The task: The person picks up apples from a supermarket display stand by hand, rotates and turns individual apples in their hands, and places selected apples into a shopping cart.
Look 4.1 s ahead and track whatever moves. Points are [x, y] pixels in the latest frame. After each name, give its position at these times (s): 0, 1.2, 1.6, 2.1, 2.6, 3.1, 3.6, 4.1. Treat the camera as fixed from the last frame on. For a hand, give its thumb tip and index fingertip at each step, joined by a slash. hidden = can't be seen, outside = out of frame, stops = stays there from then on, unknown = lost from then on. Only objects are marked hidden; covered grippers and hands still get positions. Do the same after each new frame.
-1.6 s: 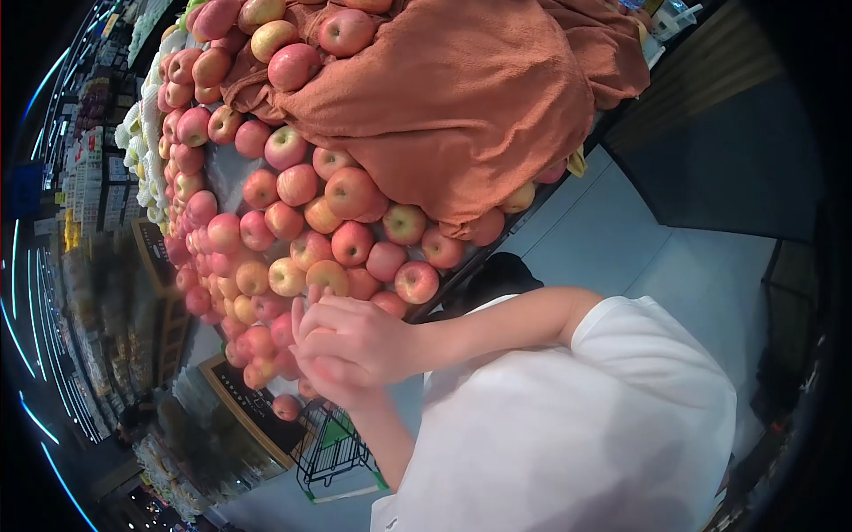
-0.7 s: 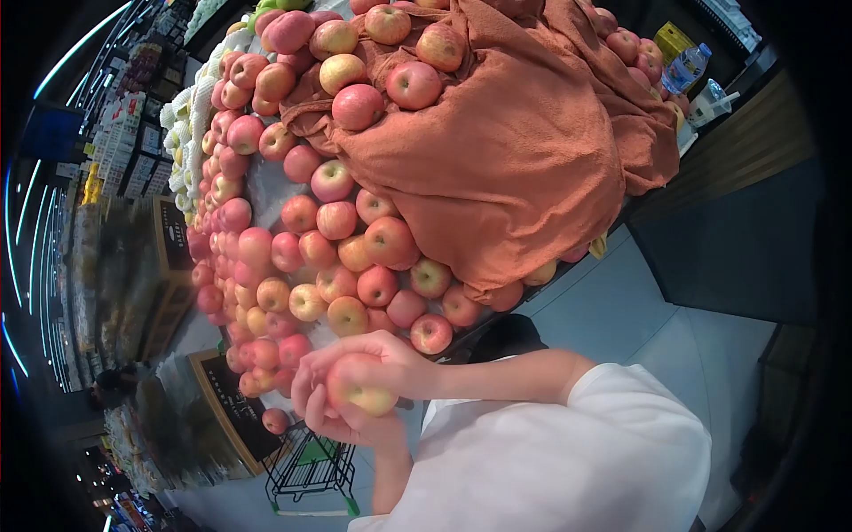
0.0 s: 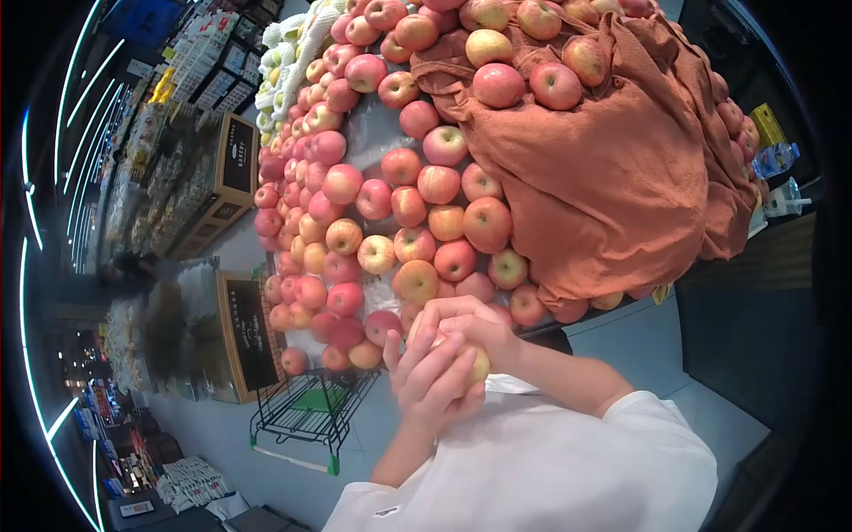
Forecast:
red apple with a pale yellow patch: [459, 359] [475, 336] [385, 316] [381, 290] [376, 293] stops
rust-orange cloth: [612, 180] [612, 180] [612, 180] [607, 190] [600, 172] [602, 180] [645, 160] [641, 154]
left hand: [481, 387]/[466, 350] [508, 365]/[465, 315] [409, 318]/[368, 303] [392, 298]/[364, 277] [387, 300]/[359, 284] [573, 282]/[569, 281] [557, 193]/[582, 172] [544, 171]/[565, 144]
right hand: [441, 326]/[425, 345] [486, 307]/[464, 278] [483, 336]/[472, 310] [614, 299]/[616, 292] [655, 229]/[659, 217] [664, 248]/[663, 240] [651, 268]/[701, 236] [720, 252]/[715, 208]

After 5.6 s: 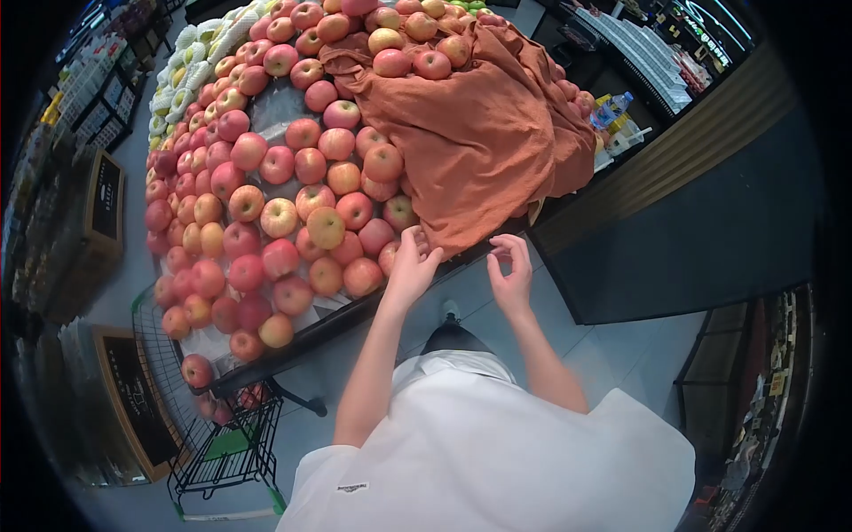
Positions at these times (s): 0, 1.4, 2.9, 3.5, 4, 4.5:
mottled yellow-orange apple: [326, 227] [364, 261] [327, 294] [332, 254] [325, 226] [326, 225]
left hand: [438, 247]/[424, 227] [392, 243]/[359, 218] [322, 271]/[333, 261] [328, 250]/[317, 242] [320, 229]/[304, 212] [281, 274]/[270, 251]
right hand: [490, 256]/[493, 242] [370, 222]/[350, 256] [301, 273]/[291, 267] [344, 202]/[335, 197] [368, 196]/[362, 187] [358, 193]/[350, 186]

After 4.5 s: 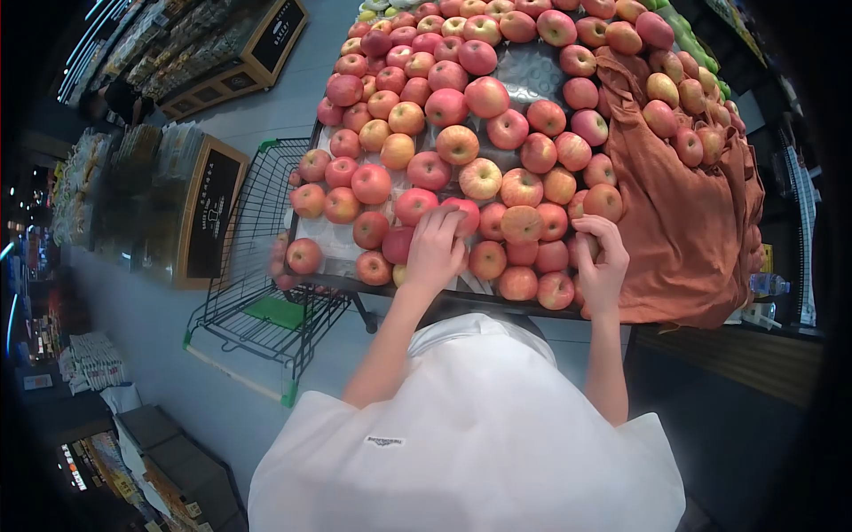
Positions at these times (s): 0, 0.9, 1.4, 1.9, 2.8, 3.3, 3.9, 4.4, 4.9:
red apple with a pale yellow patch: [458, 218] [486, 261] [534, 268] [535, 305] [536, 272] [536, 283] [518, 257] [526, 253] [520, 262]
left hand: [458, 239]/[462, 213] [470, 223]/[503, 228] [549, 301]/[549, 237] [559, 334]/[577, 326] [548, 295]/[547, 250] [552, 292]/[559, 280] [514, 206]/[526, 206] [561, 266]/[563, 231] [526, 225]/[539, 229]
right hand: [582, 234]/[582, 225] [477, 279]/[502, 228] [568, 246]/[536, 231] [538, 269]/[511, 265] [564, 244]/[551, 230] [556, 242]/[539, 239] [552, 252]/[536, 230] [568, 240]/[534, 223] [530, 265]/[544, 214]

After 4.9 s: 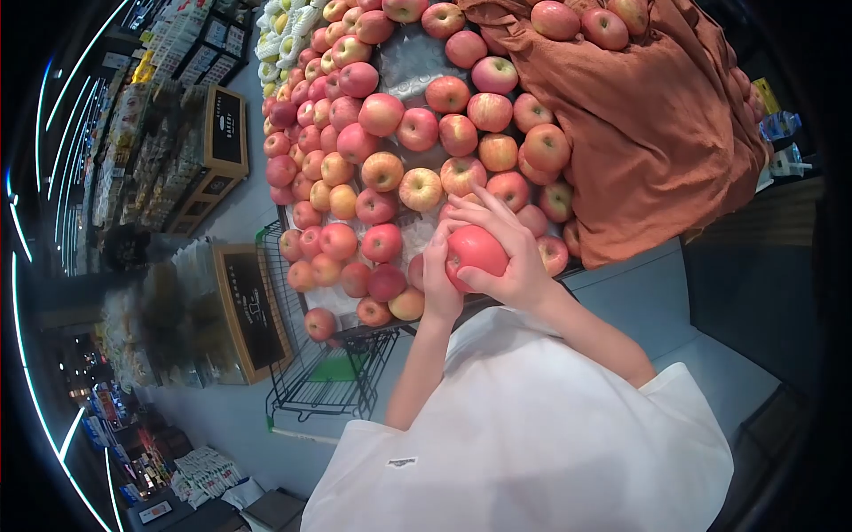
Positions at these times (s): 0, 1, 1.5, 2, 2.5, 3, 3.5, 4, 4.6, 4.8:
red apple with a pale yellow patch: [475, 258] [454, 284] [422, 288] [418, 286] [425, 280] [428, 288] [438, 281] [449, 311] [452, 320] [456, 295]
left hand: [442, 233]/[472, 221] [446, 294]/[441, 254] [413, 280]/[422, 255] [393, 267]/[429, 252] [391, 265]/[430, 249] [395, 270]/[427, 259] [418, 284]/[430, 259] [411, 282]/[457, 266] [412, 286]/[457, 269] [419, 274]/[454, 257]
right hand: [458, 273]/[452, 214] [472, 241]/[446, 251] [421, 316]/[415, 289] [423, 321]/[407, 260] [424, 311]/[410, 257] [435, 317]/[415, 260] [445, 309]/[441, 249] [445, 350]/[418, 283] [447, 361]/[424, 293] [441, 327]/[436, 263]

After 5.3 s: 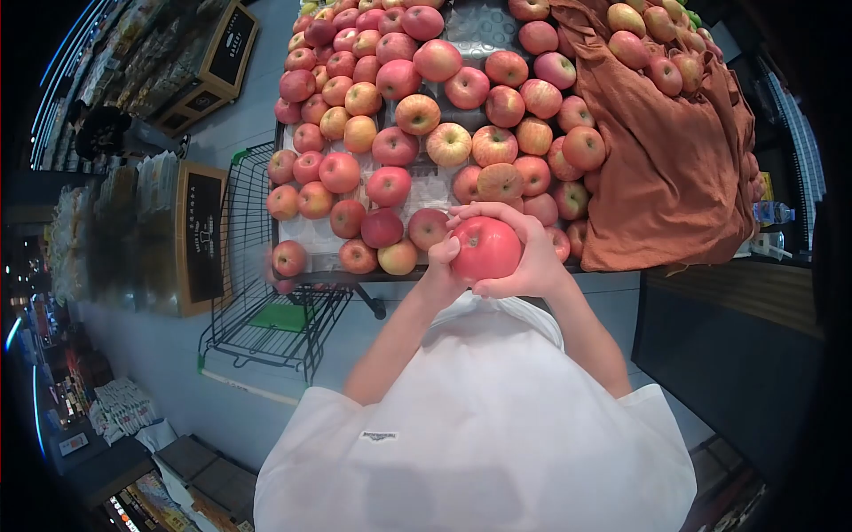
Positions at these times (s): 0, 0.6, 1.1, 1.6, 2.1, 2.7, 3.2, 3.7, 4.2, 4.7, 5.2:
red apple with a pale yellow patch: [485, 251] [467, 252] [464, 275] [468, 244] [452, 228] [420, 235] [421, 259] [434, 259] [508, 294] [553, 290] [571, 286]
left hand: [452, 234]/[490, 216] [468, 242]/[478, 219] [464, 270]/[480, 233] [485, 256]/[465, 214] [442, 221]/[441, 204] [409, 221]/[419, 210] [420, 234]/[441, 234] [425, 238]/[439, 220] [472, 257]/[511, 251] [535, 275]/[549, 271] [570, 322]/[564, 287]
right hand: [473, 295]/[461, 217] [453, 272]/[451, 219] [457, 301]/[439, 253] [458, 270]/[457, 217] [447, 256]/[448, 199] [417, 263]/[412, 205] [396, 283]/[405, 222] [417, 284]/[421, 225] [519, 301]/[513, 257] [595, 281]/[564, 258] [610, 267]/[573, 261]

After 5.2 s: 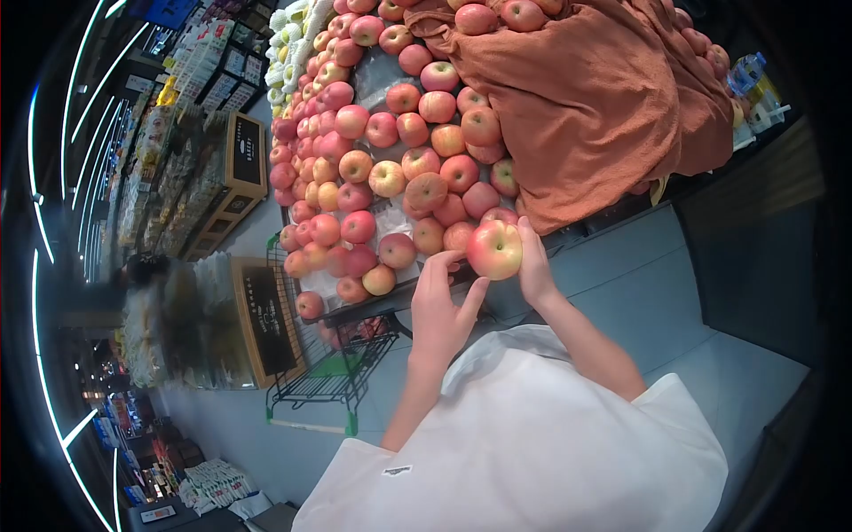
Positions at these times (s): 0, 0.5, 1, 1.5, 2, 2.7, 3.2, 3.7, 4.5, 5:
red apple with a pale yellow patch: [495, 250] [453, 293] [450, 309] [447, 297] [432, 286] [337, 293] [328, 290] [345, 303] [341, 306] [361, 286]
left hand: [486, 280]/[462, 249] [440, 284]/[448, 273] [427, 285]/[447, 272] [447, 291]/[428, 267] [422, 289]/[422, 270] [334, 259]/[344, 245] [327, 267]/[341, 258] [347, 304]/[333, 291] [345, 279]/[351, 277] [351, 281]/[349, 272]
right hand: [526, 216]/[493, 227] [484, 268]/[480, 313] [437, 326]/[426, 303] [443, 259]/[424, 266] [439, 243]/[418, 245] [310, 295]/[304, 283] [308, 277]/[301, 252] [351, 263]/[343, 262] [331, 285]/[326, 257] [379, 252]/[363, 254]

